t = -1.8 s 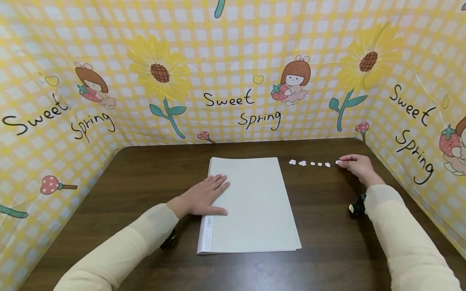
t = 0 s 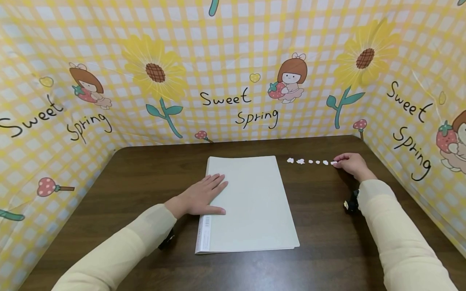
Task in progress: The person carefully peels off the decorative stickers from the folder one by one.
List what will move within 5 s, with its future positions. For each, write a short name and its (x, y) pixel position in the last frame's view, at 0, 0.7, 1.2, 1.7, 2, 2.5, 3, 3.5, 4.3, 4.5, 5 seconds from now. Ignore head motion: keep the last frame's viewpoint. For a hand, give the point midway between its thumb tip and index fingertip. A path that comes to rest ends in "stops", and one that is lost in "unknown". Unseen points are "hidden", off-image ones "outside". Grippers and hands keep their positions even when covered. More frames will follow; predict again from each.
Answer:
right hand: (325, 162) (325, 162) (325, 159) (316, 156) (305, 155) (281, 160) (261, 171) (243, 187) (230, 205) (229, 206) unknown

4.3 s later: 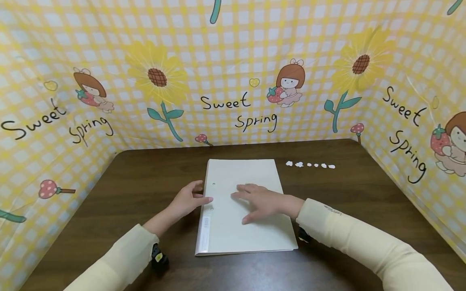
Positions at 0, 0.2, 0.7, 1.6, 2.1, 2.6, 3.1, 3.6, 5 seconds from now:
cream folder: (245, 205) (245, 205) (245, 204) (245, 202) (243, 197) (241, 194) (243, 190) (246, 187) (231, 180)
left hand: (200, 188) (199, 187) (198, 187) (202, 190) (201, 183) (200, 172) (202, 167) (210, 164) (226, 148)

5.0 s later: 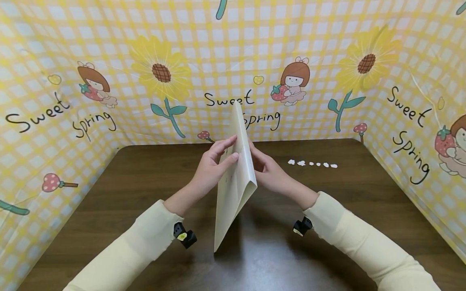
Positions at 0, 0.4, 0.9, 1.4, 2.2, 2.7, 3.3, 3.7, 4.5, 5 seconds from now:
cream folder: (234, 178) (240, 178) (242, 180) (241, 187) (242, 191) (243, 195) stops
left hand: (230, 146) (236, 150) (243, 157) (249, 168) (225, 180) (216, 189) (215, 193) unknown
right hand: (236, 153) (245, 149) (252, 146) (256, 157) (265, 168) (267, 177) (267, 184) (267, 186) (267, 180) (249, 188)

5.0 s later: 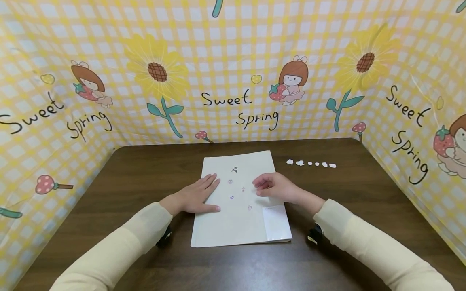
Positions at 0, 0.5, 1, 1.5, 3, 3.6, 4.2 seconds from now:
small pink cartoon sticker: (250, 208) (250, 208) (249, 208) (249, 208) (250, 207) (261, 192) (278, 178)
right hand: (247, 188) (241, 204) (240, 208) (240, 209) (243, 207) (253, 192) (269, 176)

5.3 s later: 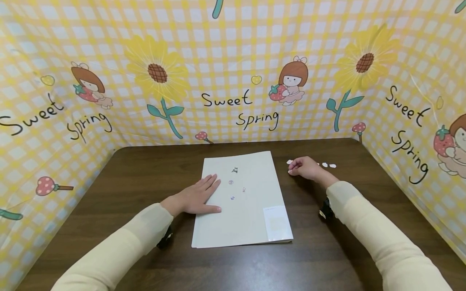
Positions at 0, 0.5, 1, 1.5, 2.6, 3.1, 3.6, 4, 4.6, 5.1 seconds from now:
right hand: (281, 172) (281, 173) (281, 173) (281, 171) (246, 178) (238, 187) (236, 190) stops

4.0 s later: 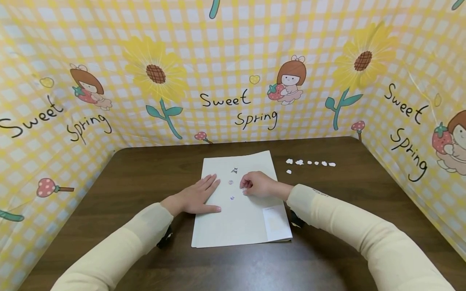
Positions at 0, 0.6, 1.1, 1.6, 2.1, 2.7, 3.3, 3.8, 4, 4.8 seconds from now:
small pale cartoon sticker: (243, 190) (243, 189) (243, 190) (243, 187) (246, 183) (252, 182) (266, 176) (278, 173) (285, 170) (298, 171)
right hand: (235, 190) (236, 191) (235, 190) (236, 187) (238, 179) (243, 179) (256, 173) (270, 171) (279, 169) (290, 171)

